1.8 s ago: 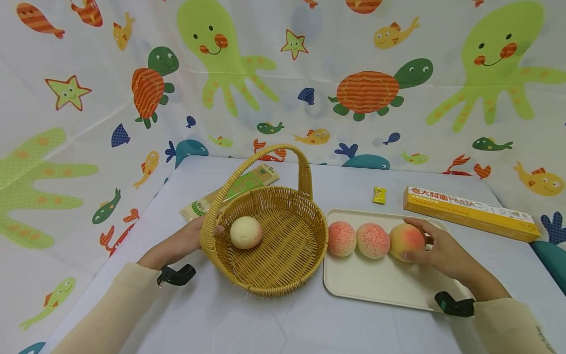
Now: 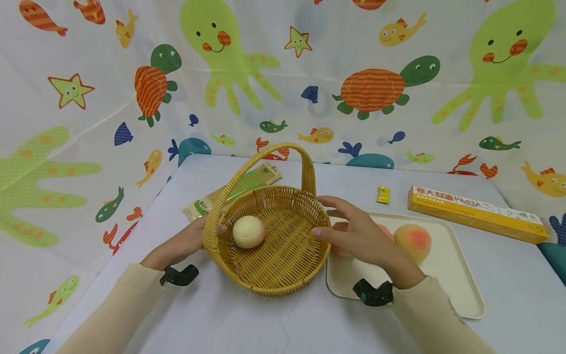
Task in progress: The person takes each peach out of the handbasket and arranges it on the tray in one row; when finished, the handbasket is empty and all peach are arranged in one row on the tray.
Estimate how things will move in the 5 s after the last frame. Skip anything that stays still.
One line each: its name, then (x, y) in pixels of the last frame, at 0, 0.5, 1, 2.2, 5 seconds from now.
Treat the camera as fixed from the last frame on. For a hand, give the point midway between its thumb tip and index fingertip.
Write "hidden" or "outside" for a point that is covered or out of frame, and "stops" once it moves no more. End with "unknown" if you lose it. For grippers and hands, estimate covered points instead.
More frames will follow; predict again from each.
pale cream peach with pink tip: (249, 232) (249, 232) (249, 232) (252, 231) (416, 237)
right hand: (310, 214) (267, 208) (249, 215) (242, 229) (405, 228)

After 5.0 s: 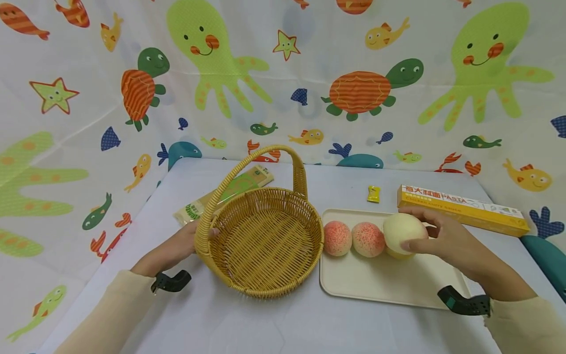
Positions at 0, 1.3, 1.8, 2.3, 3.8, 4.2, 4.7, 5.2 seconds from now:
pale cream peach with pink tip: (405, 234) (442, 236) (439, 242) stops
right hand: (395, 226) (433, 231) (430, 236) (430, 234) (430, 236) (431, 235) (431, 235) (437, 230)

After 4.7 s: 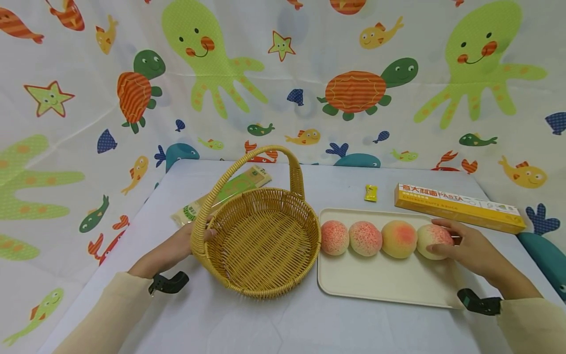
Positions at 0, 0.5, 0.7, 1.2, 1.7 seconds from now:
right hand: (428, 234) (433, 228) (446, 220) (480, 215) (480, 222)

